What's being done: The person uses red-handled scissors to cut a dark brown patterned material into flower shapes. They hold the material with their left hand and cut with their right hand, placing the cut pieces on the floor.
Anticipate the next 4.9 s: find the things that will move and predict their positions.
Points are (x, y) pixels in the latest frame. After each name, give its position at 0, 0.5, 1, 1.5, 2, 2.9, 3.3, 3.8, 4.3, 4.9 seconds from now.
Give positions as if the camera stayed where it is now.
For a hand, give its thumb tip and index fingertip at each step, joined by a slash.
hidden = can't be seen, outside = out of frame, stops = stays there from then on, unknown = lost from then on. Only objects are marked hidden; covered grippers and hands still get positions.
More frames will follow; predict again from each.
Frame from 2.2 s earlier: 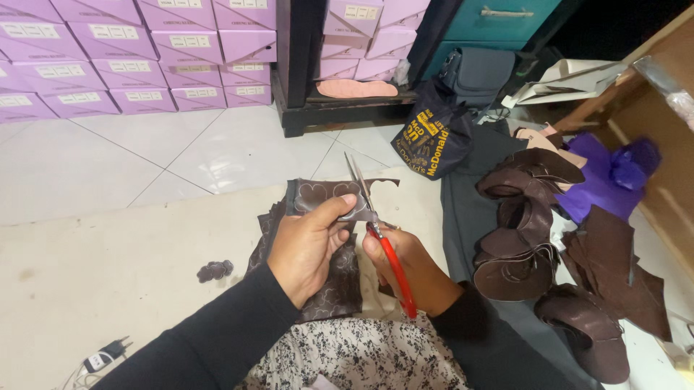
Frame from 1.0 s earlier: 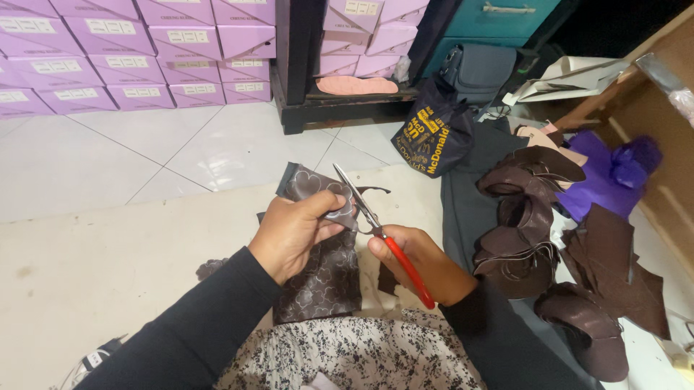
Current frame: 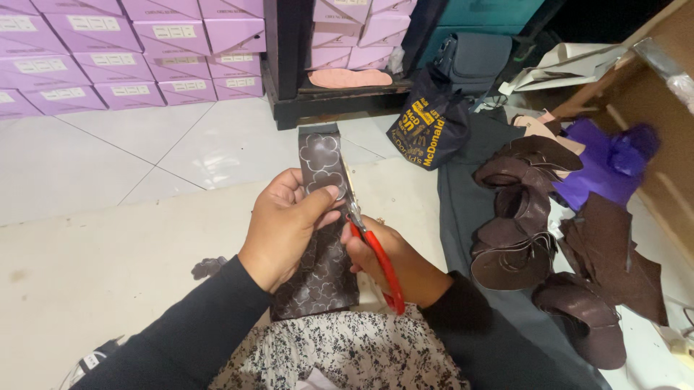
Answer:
red-handled scissors: (362, 227) (385, 244) (369, 255) (371, 258) (374, 255) (357, 248) (361, 251) (363, 259) (353, 253) (361, 254)
brown flower-patterned strip: (323, 168) (344, 186) (323, 189) (318, 188) (322, 189) (302, 196) (303, 199) (304, 199) (297, 200) (306, 202)
left hand: (324, 188)/(318, 181) (357, 207)/(352, 201) (334, 216)/(330, 205) (328, 213)/(320, 198) (327, 209)/(324, 199) (321, 209)/(324, 203) (320, 209)/(322, 207) (319, 210)/(329, 211) (310, 210)/(317, 212) (321, 215)/(328, 216)
right hand: (348, 240)/(346, 245) (377, 257)/(372, 265) (360, 273)/(365, 279) (356, 277)/(368, 282) (360, 273)/(376, 276) (346, 260)/(351, 277) (348, 260)/(360, 283) (346, 266)/(355, 290) (340, 266)/(352, 283) (350, 267)/(358, 281)

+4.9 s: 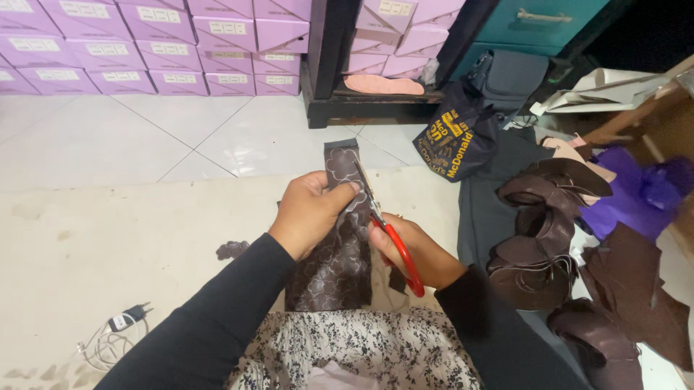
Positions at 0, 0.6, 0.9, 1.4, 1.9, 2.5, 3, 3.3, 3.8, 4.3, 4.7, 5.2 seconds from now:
brown flower-patterned strip: (345, 177) (348, 176) (348, 178) (348, 178) (347, 182) (346, 183) (352, 182) (351, 182) (352, 183) (351, 183) (355, 184) (357, 189)
left hand: (356, 188)/(360, 190) (360, 185)/(366, 185) (359, 187)/(366, 189) (355, 186)/(361, 189) (356, 193)/(364, 192) (353, 196)/(358, 192) (353, 195)/(359, 195) (349, 195)/(355, 194) (347, 197)/(353, 196) (345, 197)/(352, 193) (350, 198)/(355, 203) (349, 203)/(354, 210)
right hand: (374, 230)/(377, 245) (376, 228)/(379, 246) (377, 230)/(379, 247) (375, 233)/(375, 247) (372, 237)/(381, 248) (371, 238)/(378, 252) (371, 239)/(378, 252) (371, 240)/(382, 253) (371, 240)/(386, 257) (371, 240)/(386, 257) (375, 240)/(388, 255) (372, 246)/(384, 255)

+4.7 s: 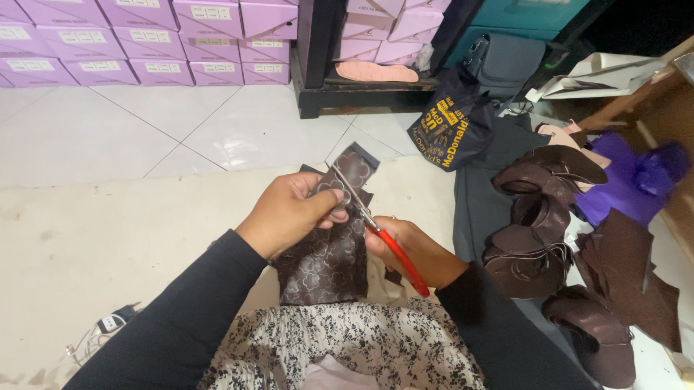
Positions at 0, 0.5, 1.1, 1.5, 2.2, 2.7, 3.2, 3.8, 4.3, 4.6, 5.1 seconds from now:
red-handled scissors: (377, 227) (374, 230) (371, 233) (367, 231) (359, 229) (365, 228) (372, 223) (361, 228) (368, 219) (373, 215) (375, 213)
brown flower-patterned strip: (344, 179) (346, 184) (347, 188) (342, 184) (336, 183) (330, 177) (335, 178) (312, 169) (323, 178) (325, 180) (341, 193)
left hand: (340, 194)/(345, 198) (339, 200)/(345, 206) (339, 204)/(345, 210) (335, 201)/(343, 206) (330, 199)/(336, 207) (326, 191)/(332, 192) (330, 192)/(339, 195) (313, 179)/(319, 179) (321, 188)/(325, 187) (322, 188)/(326, 188) (336, 200)/(345, 193)
right hand: (367, 236)/(380, 251) (364, 242)/(377, 251) (362, 248)/(374, 253) (357, 244)/(369, 252) (348, 241)/(359, 254) (356, 238)/(355, 249) (362, 233)/(360, 243) (354, 239)/(352, 253) (361, 224)/(355, 244) (370, 221)/(361, 241) (371, 221)/(365, 241)

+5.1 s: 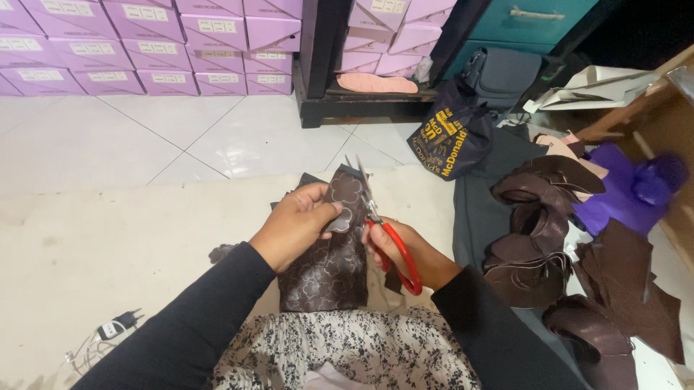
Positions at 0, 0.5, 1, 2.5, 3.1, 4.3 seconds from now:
red-handled scissors: (378, 220) (397, 206) (403, 200) (366, 229) (369, 229) (372, 236)
brown flower-patterned strip: (345, 199) (343, 219) (348, 229) (332, 199) (330, 201) (332, 216)
left hand: (340, 206)/(349, 200) (348, 229)/(350, 226) (353, 242)/(357, 237) (336, 188)/(344, 196) (336, 187)/(344, 194) (341, 206)/(347, 212)
right hand: (374, 228)/(368, 248) (364, 232)/(380, 219) (373, 226)/(382, 219) (354, 233)/(357, 251) (358, 233)/(365, 254) (364, 244)/(369, 262)

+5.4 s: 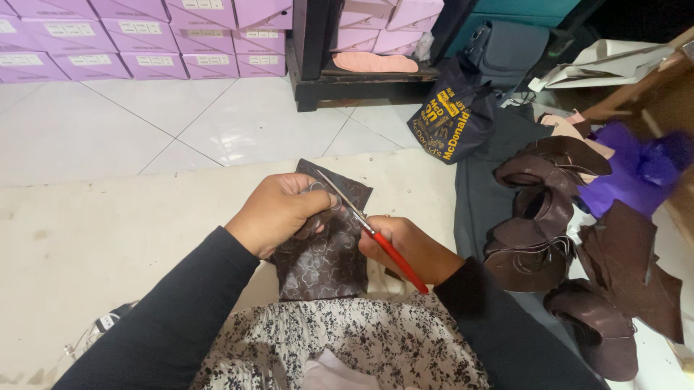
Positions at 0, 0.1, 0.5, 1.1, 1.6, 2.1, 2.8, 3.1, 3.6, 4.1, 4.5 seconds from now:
brown flower-patterned strip: (321, 211) (321, 212) (332, 215) (325, 213) (321, 219) (325, 222) (331, 216) (328, 213) (329, 218) stops
left hand: (330, 199)/(334, 207) (332, 196)/(335, 205) (340, 199)/(346, 208) (325, 189)/(325, 201) (326, 197)/(328, 206) (329, 199)/(332, 212) (331, 190)/(333, 202) (327, 185)/(332, 196) (334, 195)/(339, 199) (335, 203)/(338, 210) (334, 202)/(337, 203)
right hand: (360, 242)/(373, 254) (359, 241)/(372, 253) (362, 236)/(364, 250) (354, 241)/(364, 255) (356, 240)/(366, 261) (354, 243)/(358, 259) (352, 239)/(363, 253) (352, 234)/(362, 251) (360, 236)/(362, 253) (358, 248)/(373, 256) (371, 236)/(373, 254)

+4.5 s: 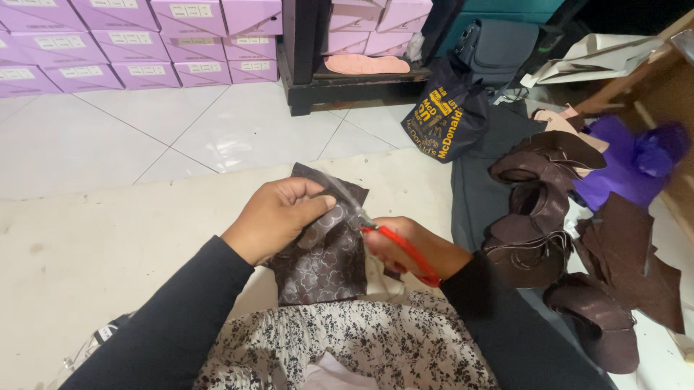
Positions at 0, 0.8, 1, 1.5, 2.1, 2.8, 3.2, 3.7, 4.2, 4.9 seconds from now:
red-handled scissors: (373, 225) (398, 179) (394, 185) (365, 225) (370, 220) (370, 216) (366, 216) (362, 218) stops
brown flower-patterned strip: (322, 222) (334, 175) (318, 168) (278, 156) (293, 161) (312, 172) (308, 166) (297, 170) (296, 171) (291, 170)
left hand: (330, 204)/(333, 205) (346, 201)/(339, 202) (328, 192)/(333, 190) (300, 164)/(297, 165) (313, 174)/(311, 165) (340, 184)/(338, 177) (337, 177)/(338, 174) (335, 180)/(335, 178) (333, 180)/(334, 180) (327, 178)/(329, 180)
right hand: (368, 236)/(371, 255) (366, 203)/(373, 197) (366, 210)/(371, 201) (351, 239)/(355, 251) (365, 224)/(366, 252) (361, 224)/(357, 241) (356, 221)/(355, 239) (352, 222)/(352, 242) (344, 228)/(354, 240) (344, 225)/(340, 235)

